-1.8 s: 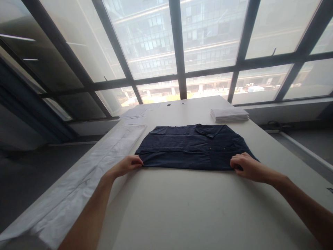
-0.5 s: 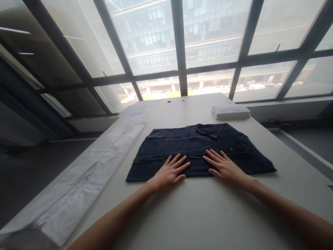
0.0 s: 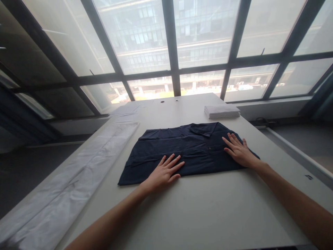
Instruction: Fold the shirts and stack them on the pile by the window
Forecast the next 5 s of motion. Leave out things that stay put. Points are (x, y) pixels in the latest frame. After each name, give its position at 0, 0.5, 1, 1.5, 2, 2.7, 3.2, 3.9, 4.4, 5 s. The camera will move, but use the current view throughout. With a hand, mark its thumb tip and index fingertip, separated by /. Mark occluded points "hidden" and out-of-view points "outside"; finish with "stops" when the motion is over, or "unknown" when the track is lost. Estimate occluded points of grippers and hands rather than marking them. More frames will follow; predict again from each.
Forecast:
navy blue shirt: (185, 151) (185, 151) (188, 151) (188, 158) (187, 158) (189, 156) (191, 161) stops
left hand: (180, 176)/(185, 163) (155, 159)/(157, 149) (155, 157)/(155, 149) (150, 159)/(151, 150) (152, 133)/(152, 130) (143, 132)/(144, 132) (138, 151)/(141, 151) (161, 143)/(165, 140) unknown
right hand: (225, 148)/(222, 138) (224, 148)/(223, 139) (217, 152)/(213, 144) (222, 154)/(217, 146) (215, 127)/(212, 125) (220, 125)/(217, 125) (228, 138)/(225, 139) (208, 131)/(204, 130) (189, 142)/(189, 136) (233, 125)/(222, 122)

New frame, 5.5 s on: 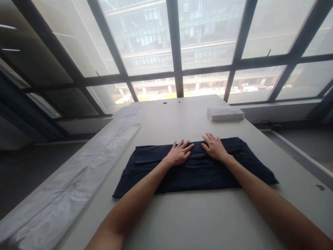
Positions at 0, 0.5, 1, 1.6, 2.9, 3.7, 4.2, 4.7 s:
left hand: (191, 153)/(195, 144) (191, 153)/(194, 145) (179, 151)/(180, 143) (164, 146)/(164, 137) (206, 150)/(206, 144) (209, 154)/(208, 145) unknown

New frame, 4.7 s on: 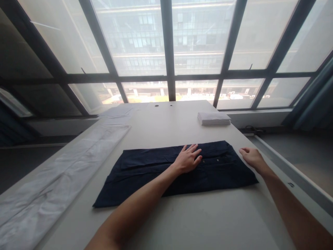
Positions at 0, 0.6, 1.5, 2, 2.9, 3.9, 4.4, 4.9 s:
navy blue shirt: (177, 171) (178, 170) (162, 171) stops
right hand: (239, 150)/(238, 151) (237, 154)/(235, 155) (193, 156)/(192, 146) (205, 150)/(201, 145) (189, 167)/(186, 153) (200, 149)/(197, 141) (201, 150)/(198, 144) (201, 150)/(198, 144)

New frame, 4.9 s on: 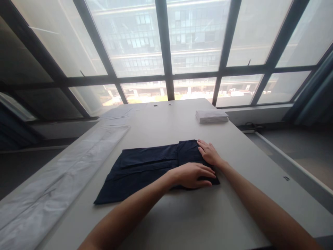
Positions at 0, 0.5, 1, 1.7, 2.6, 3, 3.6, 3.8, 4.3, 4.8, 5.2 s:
navy blue shirt: (159, 169) (159, 169) (159, 169) (159, 169) (159, 169) (160, 168) (162, 168) (176, 167) stops
left hand: (211, 185)/(218, 179) (193, 155)/(194, 146) (188, 151)/(188, 144) (189, 152)/(189, 144) (126, 161)/(124, 157) unknown
right hand: (199, 147)/(196, 142) (198, 148)/(195, 141) (191, 155)/(190, 146) (192, 155)/(189, 146) (186, 161)/(185, 150) stops

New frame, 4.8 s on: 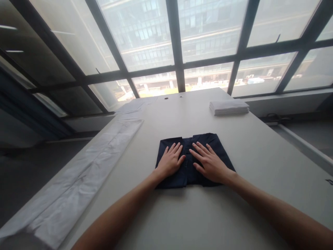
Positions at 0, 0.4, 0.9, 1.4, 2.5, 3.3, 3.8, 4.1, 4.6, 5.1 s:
navy blue shirt: (191, 162) (191, 162) (191, 162) (191, 162) (191, 162) (192, 161) (177, 163) (169, 165) (172, 164) (172, 164)
left hand: (184, 157)/(184, 147) (189, 160)/(188, 149) (193, 166)/(192, 153) (185, 143)/(183, 137) (196, 159)/(199, 152) (192, 158)/(196, 153) (173, 144)/(178, 142) (159, 143)/(170, 146) (166, 150)/(175, 151) (164, 150)/(170, 148)
right hand: (196, 162)/(190, 150) (194, 165)/(191, 150) (194, 165)/(190, 152) (194, 165)/(190, 152) (225, 144)/(224, 149) (217, 149)/(216, 140) (185, 138)/(188, 128) (164, 143)/(165, 142) (183, 158)/(180, 146) (178, 181)/(174, 162)

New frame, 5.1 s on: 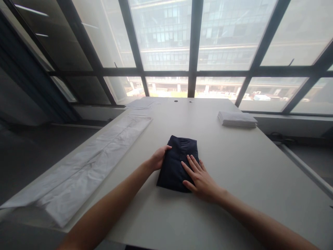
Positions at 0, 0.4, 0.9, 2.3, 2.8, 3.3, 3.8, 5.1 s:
navy blue shirt: (180, 164) (180, 164) (180, 164) (193, 158) stops
left hand: (173, 149)/(178, 148) (171, 151)/(167, 141) (170, 189)/(181, 166) (172, 167)/(181, 157) (171, 153)/(182, 152) (177, 160)/(186, 152) (191, 151)/(193, 142) (172, 154)/(179, 150)
right hand: (184, 182)/(181, 162) (195, 164)/(189, 153) (185, 174)/(182, 160) (207, 180)/(201, 168) (207, 168)/(203, 165) (199, 162)/(197, 161) (201, 157)/(209, 149) (211, 163)/(205, 161)

